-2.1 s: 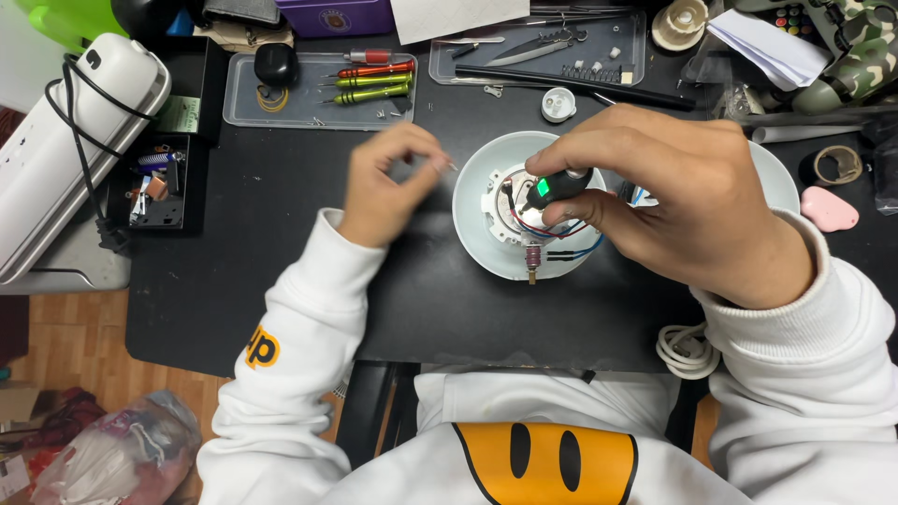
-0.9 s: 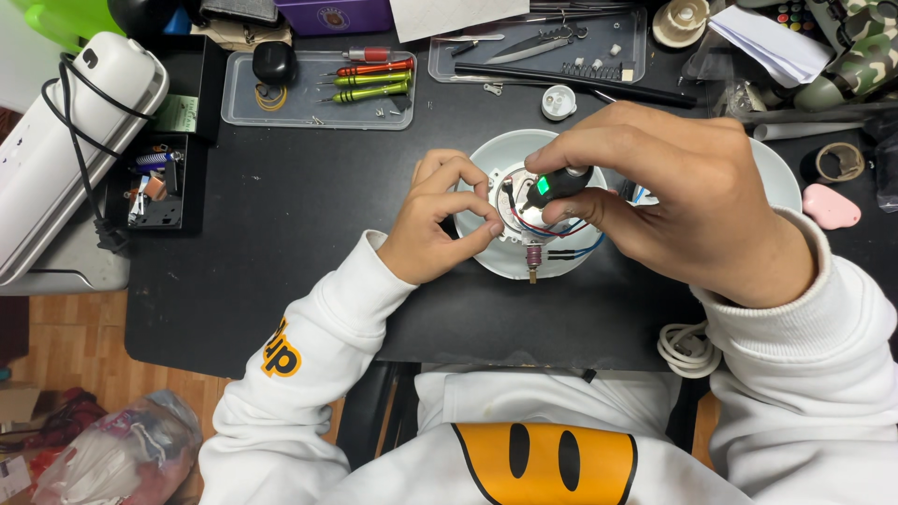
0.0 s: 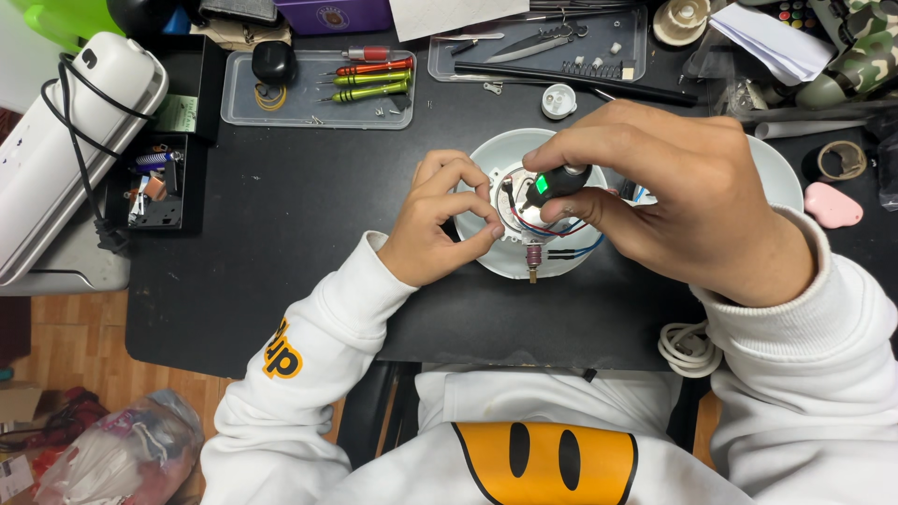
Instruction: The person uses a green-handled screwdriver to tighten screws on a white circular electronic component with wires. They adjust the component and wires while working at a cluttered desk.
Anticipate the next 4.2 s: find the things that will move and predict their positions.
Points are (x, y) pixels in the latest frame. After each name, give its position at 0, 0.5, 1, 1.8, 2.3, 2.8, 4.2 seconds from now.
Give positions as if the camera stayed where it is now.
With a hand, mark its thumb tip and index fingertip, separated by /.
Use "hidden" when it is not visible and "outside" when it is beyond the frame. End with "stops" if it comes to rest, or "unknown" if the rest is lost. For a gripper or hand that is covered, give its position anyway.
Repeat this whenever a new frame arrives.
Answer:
right hand: (531, 193)/(539, 166) (532, 194)/(541, 164) (532, 193)/(541, 163) (533, 192)/(541, 163) (537, 191)/(541, 158) (542, 196)/(547, 157) (547, 206)/(550, 157)

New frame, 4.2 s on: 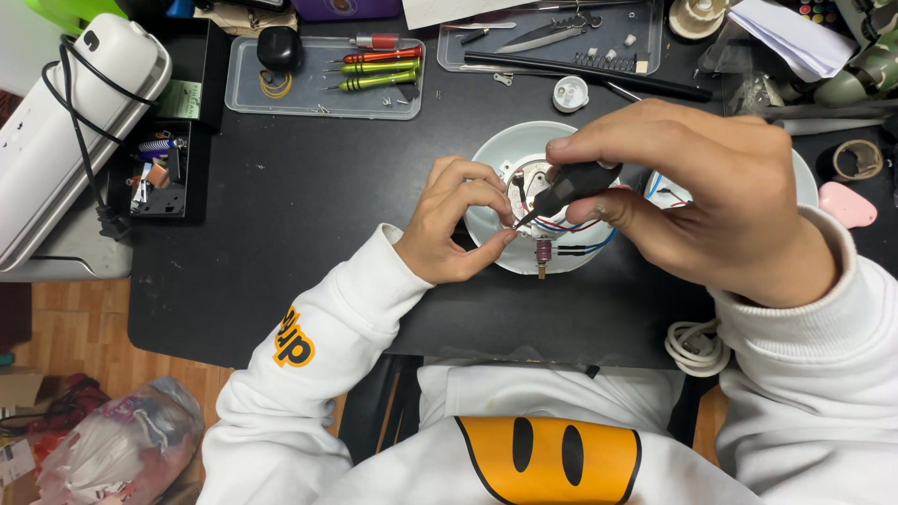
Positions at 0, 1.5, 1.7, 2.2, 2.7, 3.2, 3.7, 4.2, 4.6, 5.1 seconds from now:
black screwdriver with green light: (570, 187) (547, 190) (545, 202) (540, 209) (542, 209) (542, 205) (546, 207) (553, 203) (551, 217) (540, 218)
right hand: (562, 201)/(568, 151) (561, 198)/(535, 160) (539, 214)/(537, 179) (536, 216)/(533, 189) (547, 207)/(535, 184) (545, 202)/(536, 174) (521, 224)/(542, 177) (524, 236)/(558, 174) (526, 263)/(541, 192) (531, 236)/(516, 206)

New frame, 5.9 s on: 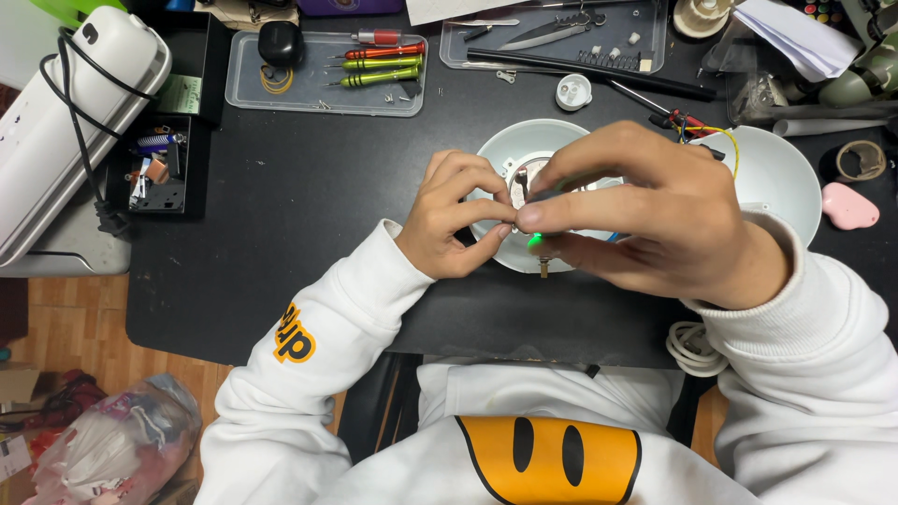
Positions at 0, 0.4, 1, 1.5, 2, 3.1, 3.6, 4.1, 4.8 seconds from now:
black screwdriver with green light: (540, 224) (533, 215) (541, 210) (543, 204) (540, 206) (536, 220) (533, 217) (538, 213) (539, 221)
left hand: (507, 219)/(514, 221) (509, 219)/(514, 221) (513, 227)/(516, 217) (519, 235)/(524, 217) stops
right hand: (537, 234)/(528, 217) (545, 219)/(535, 204) (563, 213)/(539, 205) (568, 206)/(545, 204) (570, 215)/(541, 208) (557, 227)/(527, 214) (547, 234)/(523, 202) (543, 244)/(535, 203) (571, 212)/(527, 207)

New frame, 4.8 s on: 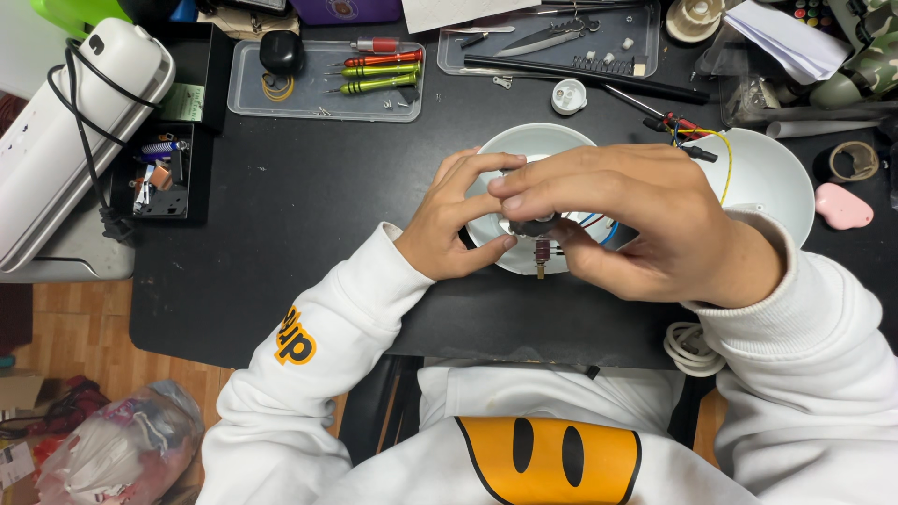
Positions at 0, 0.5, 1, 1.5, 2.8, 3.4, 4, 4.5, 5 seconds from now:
right hand: (564, 212)/(520, 208) (525, 234)/(516, 199) (525, 232)/(516, 213) (532, 242)/(532, 205) (516, 249)/(515, 221) (516, 243)/(510, 218) (518, 231)/(513, 204) (528, 227)/(516, 199) (537, 229)/(519, 196)

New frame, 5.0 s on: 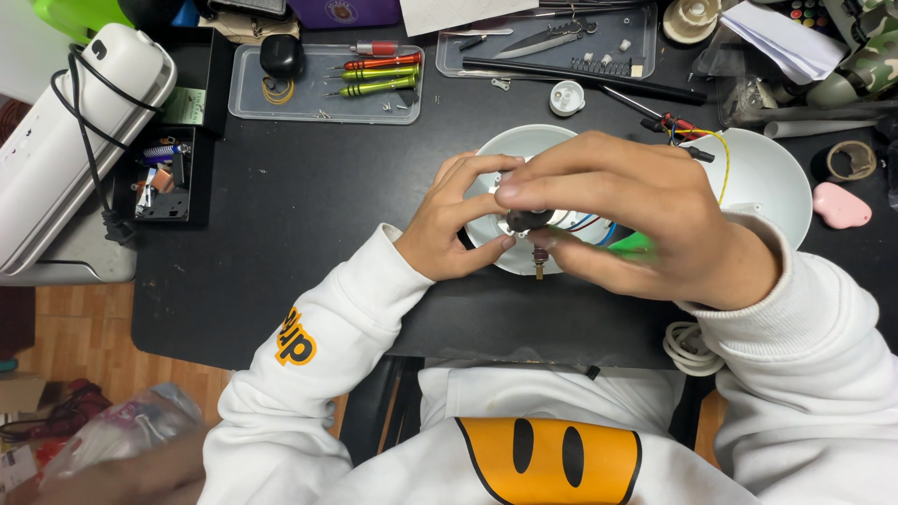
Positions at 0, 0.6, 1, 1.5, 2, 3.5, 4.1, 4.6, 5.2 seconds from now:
black screwdriver with green light: (528, 219) (530, 220) (529, 223) (531, 223) (536, 221) (546, 229) (528, 227) (541, 214) (535, 221)
right hand: (534, 229)/(515, 196) (528, 227)/(520, 199) (534, 232)/(513, 212) (516, 236)/(502, 214) (514, 239)/(523, 201) (511, 236)/(512, 212) (529, 234)/(503, 205) (521, 234)/(534, 196) (514, 235)/(501, 201)

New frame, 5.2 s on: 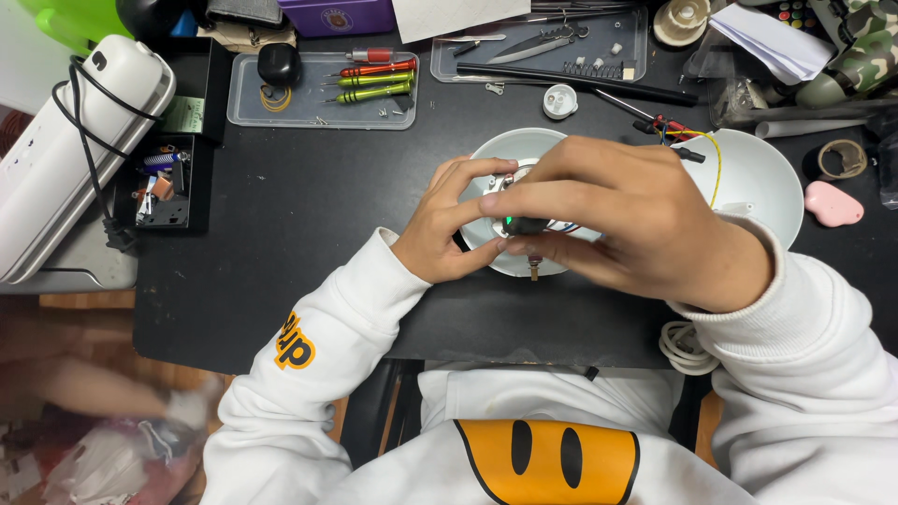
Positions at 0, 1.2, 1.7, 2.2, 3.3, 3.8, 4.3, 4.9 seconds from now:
black screwdriver with green light: (526, 223) (543, 230) (526, 224) (538, 238) (607, 196) stops
left hand: (508, 234)/(514, 211) (507, 236)/(508, 225) (507, 235)/(508, 219) (507, 237)/(513, 222) (444, 193)/(465, 165) (312, 109)/(308, 116) (316, 112)/(311, 117) (297, 94)/(296, 104)
right hand: (506, 237)/(492, 204) (512, 266)/(555, 199) (512, 242)/(510, 207) (504, 268)/(531, 217) (567, 223)/(647, 149) (563, 226)/(641, 154) (559, 227)/(630, 152) (560, 227)/(632, 153)

